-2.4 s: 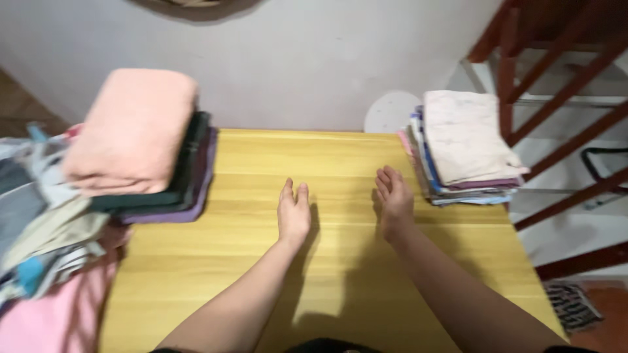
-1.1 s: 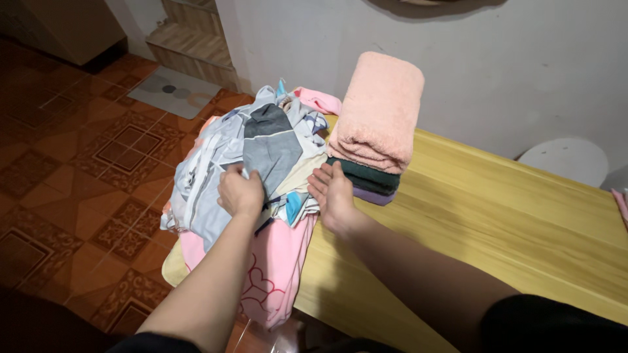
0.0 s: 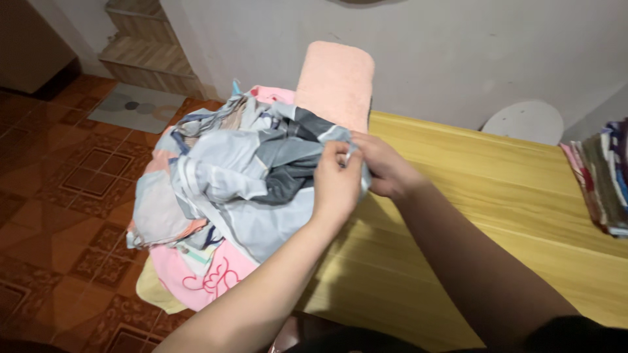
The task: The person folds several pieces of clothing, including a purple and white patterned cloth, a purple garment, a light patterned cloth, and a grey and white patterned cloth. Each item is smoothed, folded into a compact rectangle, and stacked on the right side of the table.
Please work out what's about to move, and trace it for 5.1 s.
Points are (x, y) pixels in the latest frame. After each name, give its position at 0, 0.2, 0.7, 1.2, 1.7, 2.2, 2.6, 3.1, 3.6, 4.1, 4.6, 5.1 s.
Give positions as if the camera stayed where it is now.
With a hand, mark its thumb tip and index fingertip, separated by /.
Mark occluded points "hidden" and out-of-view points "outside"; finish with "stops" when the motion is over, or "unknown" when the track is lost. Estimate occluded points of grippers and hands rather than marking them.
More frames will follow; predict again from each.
grey and white patterned pillowcase: (267, 181) (302, 177) (385, 200) (448, 235) (460, 239) (472, 240) (479, 231) (473, 231) (482, 253) (483, 268) (475, 257) (483, 249)
left hand: (358, 153)/(349, 152) (394, 160)/(391, 155) (418, 175)/(420, 167) (395, 222)/(355, 199) (415, 231)/(377, 227) (375, 205)/(363, 209) (338, 202)/(325, 202) (425, 258)/(400, 224) (400, 274)/(387, 228) (379, 198)/(374, 197) (376, 149)/(375, 146) (396, 176)/(384, 142)
right hand: (345, 139)/(337, 143) (383, 141)/(374, 144) (467, 160)/(453, 160) (548, 195)/(549, 190) (481, 269)/(485, 273) (595, 239)/(591, 246) outside (497, 306)/(496, 287) outside/(601, 351) (555, 241)/(550, 228) (525, 227)/(521, 209) (556, 232)/(558, 214)

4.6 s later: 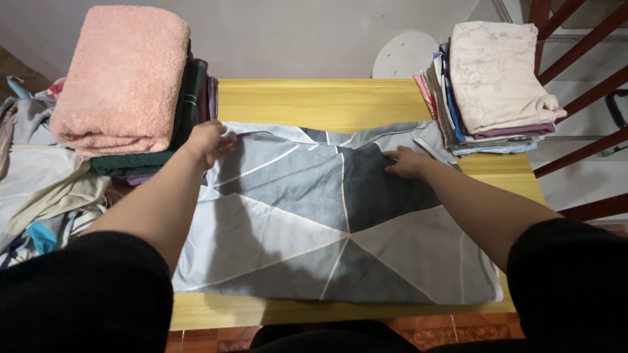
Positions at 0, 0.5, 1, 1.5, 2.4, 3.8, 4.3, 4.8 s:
grey and white patterned pillowcase: (339, 216) (336, 209) (333, 211) (330, 211) (316, 208) (292, 218) (291, 217) (329, 215)
left hand: (222, 128)/(223, 124) (245, 154)/(221, 119) (289, 235)/(262, 198) (298, 241)/(265, 201) (408, 266)/(403, 222) (311, 271)/(315, 270) (313, 287)/(315, 288) (289, 259)/(290, 259)
right hand: (387, 171)/(386, 153) (407, 171)/(409, 152) (454, 213)/(486, 205) (452, 211)/(464, 201) (413, 181)/(426, 166) (355, 102)/(354, 100) (343, 139)/(343, 141) (413, 159)/(406, 162)

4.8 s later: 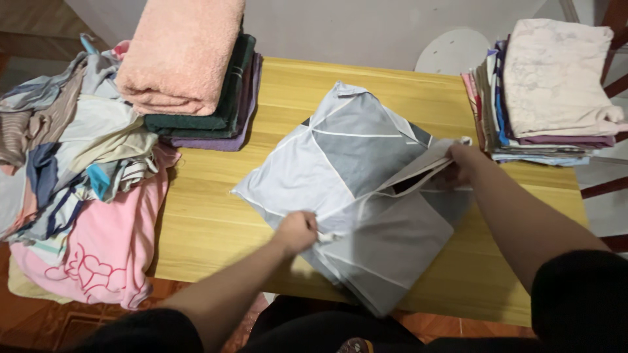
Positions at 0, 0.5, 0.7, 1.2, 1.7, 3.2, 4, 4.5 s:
grey and white patterned pillowcase: (355, 196) (349, 189) (353, 186) (343, 165) (338, 169) (364, 165) stops
left hand: (312, 230)/(313, 230) (283, 194)/(286, 195) (272, 196)/(276, 191) (239, 153)/(232, 144) (239, 161)/(228, 158) (305, 188)/(322, 143) (325, 204)/(308, 176) (325, 162)/(308, 136)
right hand: (446, 153)/(439, 157) (445, 166)/(441, 169) (458, 133)/(456, 138) (396, 67)/(393, 70) (373, 80)/(374, 76) (421, 187)/(421, 160) (391, 216)/(400, 185) (380, 168)/(394, 142)

